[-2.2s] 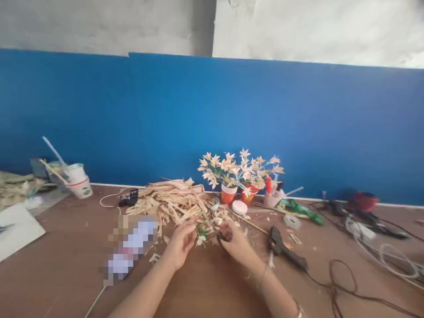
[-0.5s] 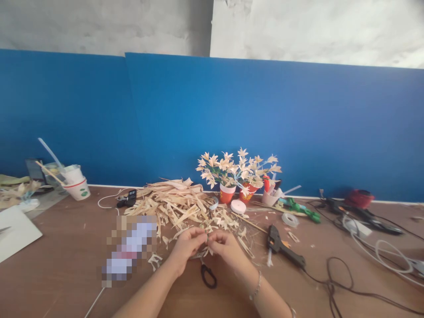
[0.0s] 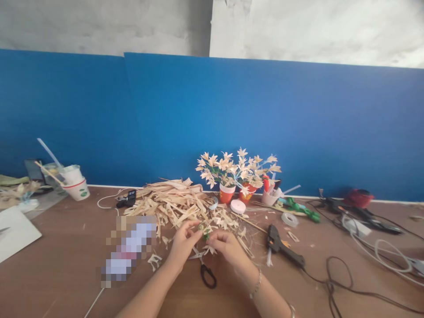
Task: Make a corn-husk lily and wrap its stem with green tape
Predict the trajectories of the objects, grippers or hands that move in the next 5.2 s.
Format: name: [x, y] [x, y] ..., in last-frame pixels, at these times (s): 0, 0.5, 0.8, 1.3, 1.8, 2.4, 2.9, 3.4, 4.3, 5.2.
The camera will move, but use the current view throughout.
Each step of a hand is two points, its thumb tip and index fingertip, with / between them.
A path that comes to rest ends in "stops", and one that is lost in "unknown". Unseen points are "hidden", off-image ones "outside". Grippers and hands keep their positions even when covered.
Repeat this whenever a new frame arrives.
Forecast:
corn-husk lily with green stem: [207, 240] [204, 254] [207, 259] [205, 253] [203, 258] [203, 226] [202, 228] [206, 230] [205, 229] [209, 235]
left hand: [203, 230]/[202, 228] [209, 239]/[204, 247] [210, 241]/[209, 248] [206, 236]/[205, 242] [206, 240]/[207, 242] [201, 228]/[200, 225] [204, 232]/[205, 236] [208, 233]/[205, 242] [208, 233]/[206, 245] [213, 244]/[212, 251]
right hand: [207, 241]/[211, 247] [202, 247]/[207, 250] [204, 252]/[208, 257] [207, 243]/[208, 241] [217, 239]/[206, 228] [205, 242]/[205, 244] [203, 248]/[206, 250] [201, 245]/[207, 249] [203, 243]/[208, 250] [211, 236]/[207, 239]

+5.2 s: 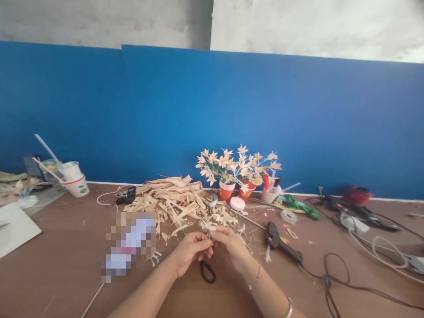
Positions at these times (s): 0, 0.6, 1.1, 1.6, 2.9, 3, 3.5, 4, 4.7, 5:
left hand: [212, 240]/[211, 247] [214, 241]/[212, 243] [212, 237]/[212, 243] [213, 239]/[212, 245] [208, 234]/[207, 237] [208, 235]/[207, 237] [209, 236]/[208, 238] [210, 236]/[208, 236] [209, 233]/[206, 236] [208, 232]/[204, 233]
right hand: [210, 232]/[206, 236] [210, 233]/[212, 238] [210, 231]/[212, 238] [211, 231]/[214, 239] [212, 231]/[213, 227] [212, 231]/[216, 226] [215, 228]/[217, 238] [212, 232]/[217, 242] [215, 231]/[218, 239] [221, 251]/[223, 255]

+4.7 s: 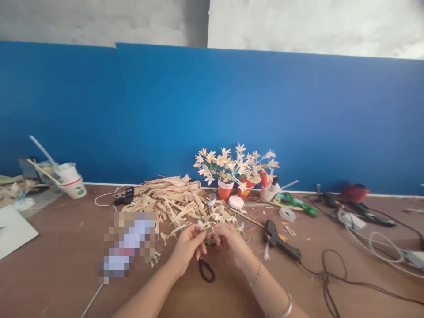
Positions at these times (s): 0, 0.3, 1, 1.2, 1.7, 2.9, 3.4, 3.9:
black hot glue gun: [276, 238] [276, 238] [272, 235] [273, 237] [276, 231] [221, 241] stops
right hand: [214, 230]/[217, 238] [220, 250]/[222, 254] [281, 235]/[277, 230] [285, 244]/[281, 232] [280, 237]/[279, 229] [224, 243]/[225, 241] stops

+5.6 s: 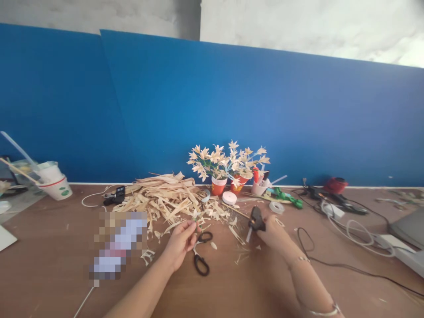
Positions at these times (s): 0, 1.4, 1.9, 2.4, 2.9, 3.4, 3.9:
black hot glue gun: [258, 221] [264, 231] stops
small corn-husk petal: [214, 245] [208, 236] [210, 227] [207, 228] hidden hidden hidden
left hand: [198, 223]/[198, 227] [198, 224]/[198, 228] [201, 227]/[200, 232] [205, 230]/[204, 236] stops
right hand: [261, 229]/[262, 224] [209, 233]/[209, 233] [211, 226]/[210, 227] [214, 231]/[210, 231] stops

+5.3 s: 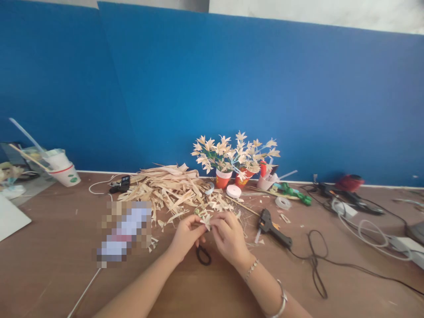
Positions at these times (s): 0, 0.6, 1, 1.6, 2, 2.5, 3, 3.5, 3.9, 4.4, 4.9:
corn-husk lily with green stem: [205, 220] [205, 222] [205, 224] [203, 218] [200, 216] [201, 220] [205, 217] [206, 213] [208, 217] [235, 199] [243, 177]
right hand: [216, 226]/[209, 226] [214, 232]/[208, 230] [213, 232]/[208, 231] [216, 233]/[212, 220] [206, 234]/[202, 234] [208, 232]/[206, 235] [209, 230]/[206, 233] [206, 229]/[204, 233] [210, 225]/[210, 224] [230, 206]/[229, 210] [243, 186]/[242, 188]

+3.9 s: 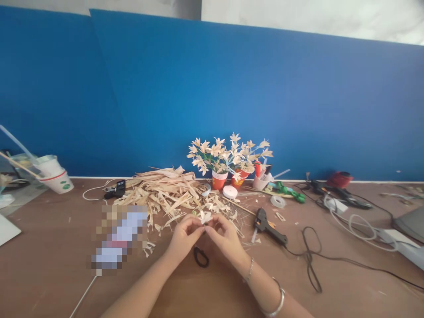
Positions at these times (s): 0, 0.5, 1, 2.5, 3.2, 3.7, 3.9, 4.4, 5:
corn-husk lily with green stem: [205, 218] [231, 200] [238, 178] stops
pale corn-husk blossom: hidden hidden hidden [212, 206] [212, 206] [209, 207] [206, 215] [197, 218] [187, 213]
tan corn-husk blossom: hidden hidden hidden hidden hidden hidden [204, 236] [200, 237] [196, 239]
left hand: [205, 228]/[203, 229] [209, 232]/[209, 233] [204, 228]/[207, 231] [175, 207]/[176, 201] [180, 214]/[182, 204] [186, 215]/[189, 209] [196, 221]/[197, 216] [196, 222]/[197, 223] [193, 216]/[193, 217]
right hand: [207, 227]/[207, 225] [226, 207]/[225, 211] [239, 186]/[239, 188] [201, 241]/[201, 235] [221, 218]/[215, 216] [219, 213]/[214, 208] [215, 217]/[210, 212] [202, 232]/[203, 214] [233, 221]/[230, 224]

